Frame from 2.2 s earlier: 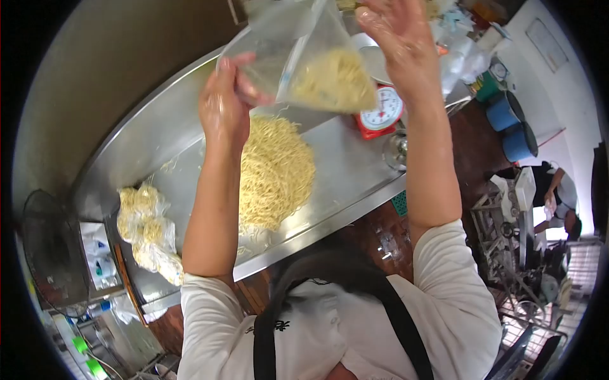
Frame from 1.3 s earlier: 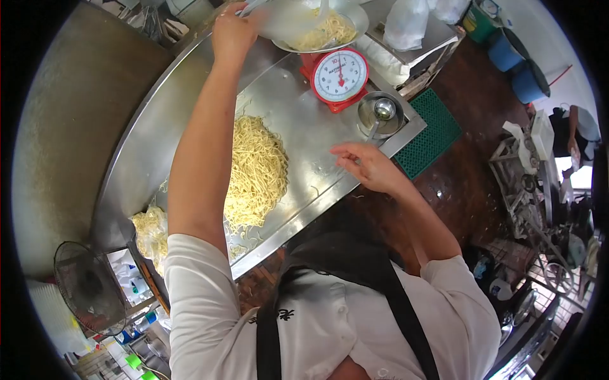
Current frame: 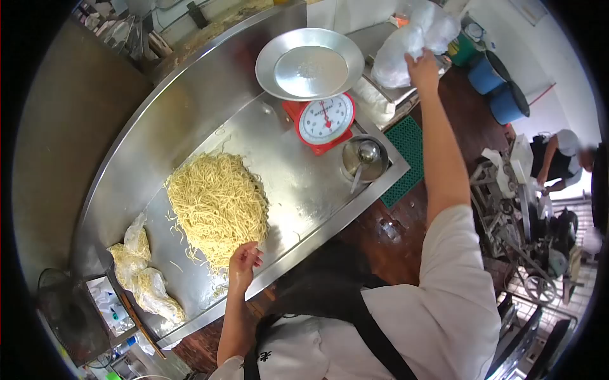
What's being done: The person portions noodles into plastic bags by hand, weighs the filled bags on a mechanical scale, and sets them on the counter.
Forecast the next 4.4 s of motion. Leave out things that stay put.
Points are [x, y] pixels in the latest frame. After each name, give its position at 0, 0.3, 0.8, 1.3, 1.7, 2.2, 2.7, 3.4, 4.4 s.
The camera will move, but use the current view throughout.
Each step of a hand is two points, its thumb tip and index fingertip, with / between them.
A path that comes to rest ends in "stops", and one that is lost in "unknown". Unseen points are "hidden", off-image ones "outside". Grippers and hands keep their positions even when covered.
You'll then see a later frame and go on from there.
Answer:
clear plastic noodle bag: hidden [411, 46] [368, 60] [202, 277] [175, 292] [137, 221] [107, 240] [155, 247] [157, 262]
pile of loose yellow noodles: [217, 207] [217, 207] [217, 207] [217, 207] [219, 207] [161, 232] [171, 246] [212, 213] [201, 216]
left hand: [252, 248]/[254, 243] [249, 240]/[251, 238] [233, 225]/[255, 218] [187, 267]/[191, 257] [162, 300]/[158, 294] [122, 226]/[124, 230] [125, 268]/[115, 263] [171, 246]/[162, 233] [172, 277]/[159, 273]
right hand: [405, 54]/[422, 50] [421, 28]/[425, 32] [432, 80]/[409, 71] [198, 254]/[198, 252] [174, 202]/[169, 185] [103, 204]/[102, 183] [122, 259]/[116, 248] [178, 242]/[168, 232] [176, 247]/[169, 241]

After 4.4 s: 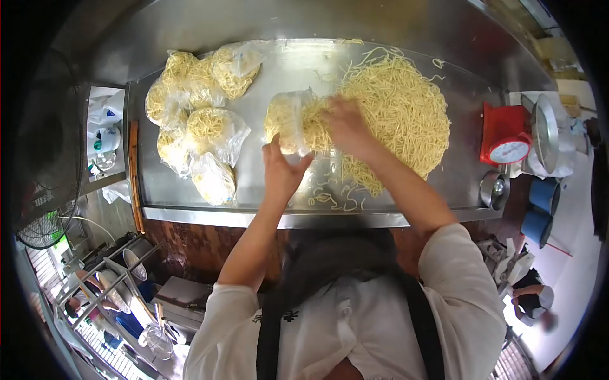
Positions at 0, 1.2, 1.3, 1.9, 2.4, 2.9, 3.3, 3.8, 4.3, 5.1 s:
clear plastic noodle bag: [291, 122] [297, 138] [296, 139] [284, 135] [294, 131] [297, 142] [490, 143] [568, 173] [568, 179] [258, 72]
pile of loose yellow noodles: [392, 119] [395, 145] [394, 144] [392, 123] [378, 141] [390, 125] stops
left hand: [302, 157]/[282, 137] [287, 136]/[287, 127] [278, 143]/[279, 135] [248, 135]/[251, 128] [291, 144]/[288, 139] [282, 144]/[291, 140] [459, 138]/[462, 129] [579, 171]/[573, 163] [588, 179]/[582, 159] [212, 37]/[211, 38]
right hand: [340, 125]/[328, 108] [424, 57]/[405, 61] [514, 48]/[496, 39] [322, 129]/[317, 115] [403, 85]/[382, 86] [303, 148]/[300, 118] [551, 169]/[554, 148] [542, 262]/[546, 253] [527, 269]/[531, 260] [499, 252]/[503, 240]

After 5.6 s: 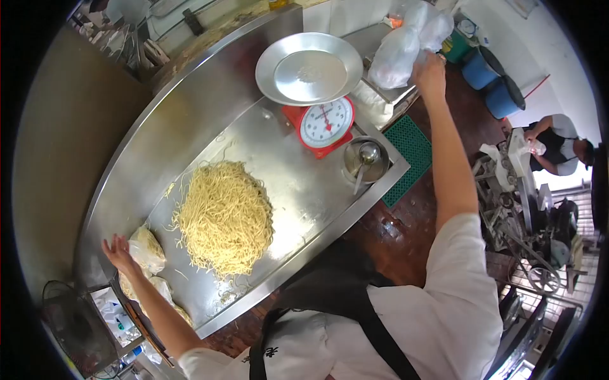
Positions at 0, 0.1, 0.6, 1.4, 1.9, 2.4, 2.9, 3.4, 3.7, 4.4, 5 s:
clear plastic noodle bag: hidden hidden hidden [403, 43] [408, 36] [416, 27] [418, 28] [376, 119] [269, 252] [175, 318] [117, 235]
pile of loose yellow noodles: [225, 218] [225, 218] [225, 218] [225, 218] [225, 218] [225, 218] [225, 218] [225, 218] [225, 218] [219, 226] [169, 253]
left hand: [116, 239]/[106, 239] [147, 231]/[132, 224] [222, 211]/[215, 202] [229, 224]/[228, 221] [283, 191]/[282, 190] [293, 193]/[294, 194] [305, 192]/[305, 193] [263, 151]/[294, 152] [252, 247]/[247, 230] [151, 323]/[152, 325] [98, 232]/[100, 230]
right hand: [414, 61]/[423, 49] [412, 39]/[426, 32] [410, 22]/[416, 23] [414, 19]/[419, 20] [422, 5]/[425, 6] [440, 1]/[445, 0] [452, 1]/outside [402, 156]/[385, 147] [272, 237]/[265, 230] [190, 237]/[179, 229] [113, 246]/[97, 229]

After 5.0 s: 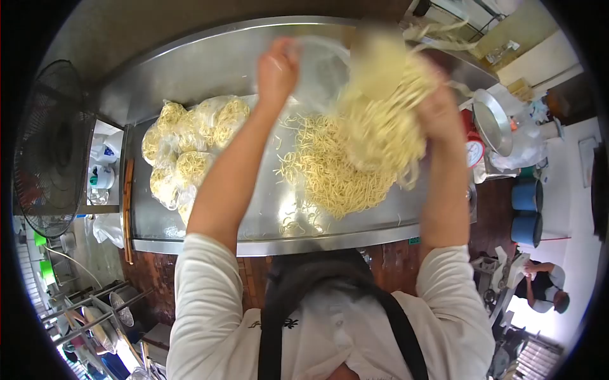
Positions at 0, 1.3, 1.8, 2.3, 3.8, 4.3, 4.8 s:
clear plastic noodle bag: [319, 74] [279, 193] [273, 193] [266, 189] [270, 205] [252, 182] [263, 182]
pile of loose yellow noodles: [357, 147] [348, 152] [345, 156] [342, 159] [348, 155] stops
left hand: [297, 46]/[292, 47] [268, 197]/[262, 184] [267, 202]/[260, 190] [255, 203]/[252, 181] [257, 214]/[258, 199] [264, 212]/[246, 194] [275, 192]/[276, 190]
right hand: [407, 92]/[409, 58] [296, 176]/[293, 165] [317, 149]/[316, 141] [365, 132]/[369, 122] [310, 163]/[310, 159] [326, 155]/[327, 145] [258, 183]/[256, 177]

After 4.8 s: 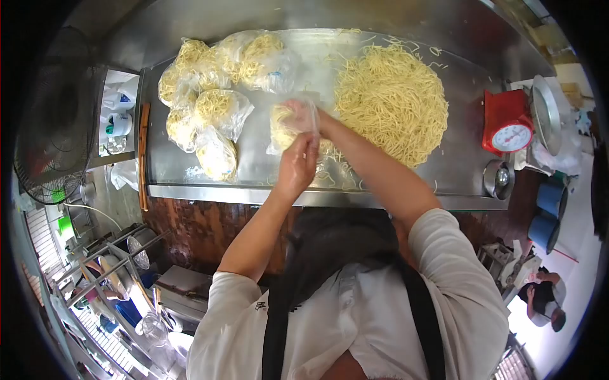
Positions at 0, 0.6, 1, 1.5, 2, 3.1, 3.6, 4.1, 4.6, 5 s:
clear plastic noodle bag: [293, 125] [299, 136] [284, 157] [287, 138] [303, 130] [361, 123] [557, 108] [542, 112] [543, 114] [519, 81]
left hand: [308, 140]/[309, 137] [309, 141]/[306, 134] [294, 156]/[293, 137] [282, 166]/[267, 151] [256, 124]/[258, 122] [338, 110]/[338, 108] [584, 135]/[577, 129] [582, 145]/[575, 116] [580, 142]/[574, 120] unknown
right hand: [288, 126]/[285, 118] [336, 132]/[328, 117] [357, 92]/[356, 86] [376, 88]/[372, 72] [316, 100]/[320, 104] [444, 124]/[429, 109] [572, 211]/[581, 201] [534, 221]/[538, 211] [526, 225]/[530, 216] [512, 210]/[513, 199]

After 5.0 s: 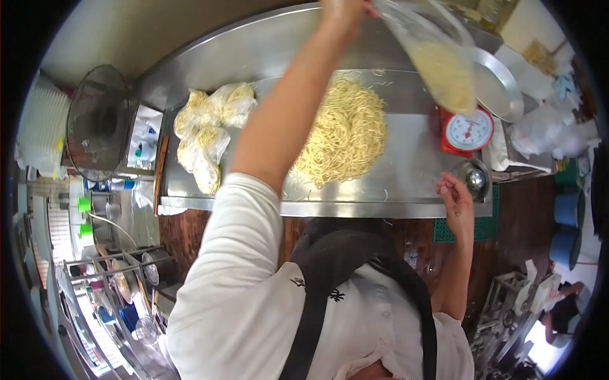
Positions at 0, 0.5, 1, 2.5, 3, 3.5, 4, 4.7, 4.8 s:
clear plastic noodle bag: [438, 62] [204, 99] stops
clear plastic noodle bag: hidden hidden hidden [251, 165] [258, 142] [278, 51] [269, 121] [277, 152] [276, 151]
pile of loose yellow noodles: [343, 131] [343, 131] [343, 131] [342, 129] [340, 114] [320, 144] [349, 132] stops
left hand: outside [236, 67]/[240, 67] [397, 177]/[397, 179] [225, 163]/[225, 153] [222, 118]/[229, 121] [248, 77]/[248, 71] [268, 145]/[268, 147] [289, 150]/[289, 137] [280, 146]/[279, 136]
right hand: [443, 188]/[443, 176] [371, 176]/[370, 162] [547, 154]/[554, 157] [284, 122]/[276, 108] [292, 64]/[279, 45] [255, 93]/[263, 78] [298, 138]/[293, 127] [299, 138]/[292, 119] [292, 134]/[285, 119]

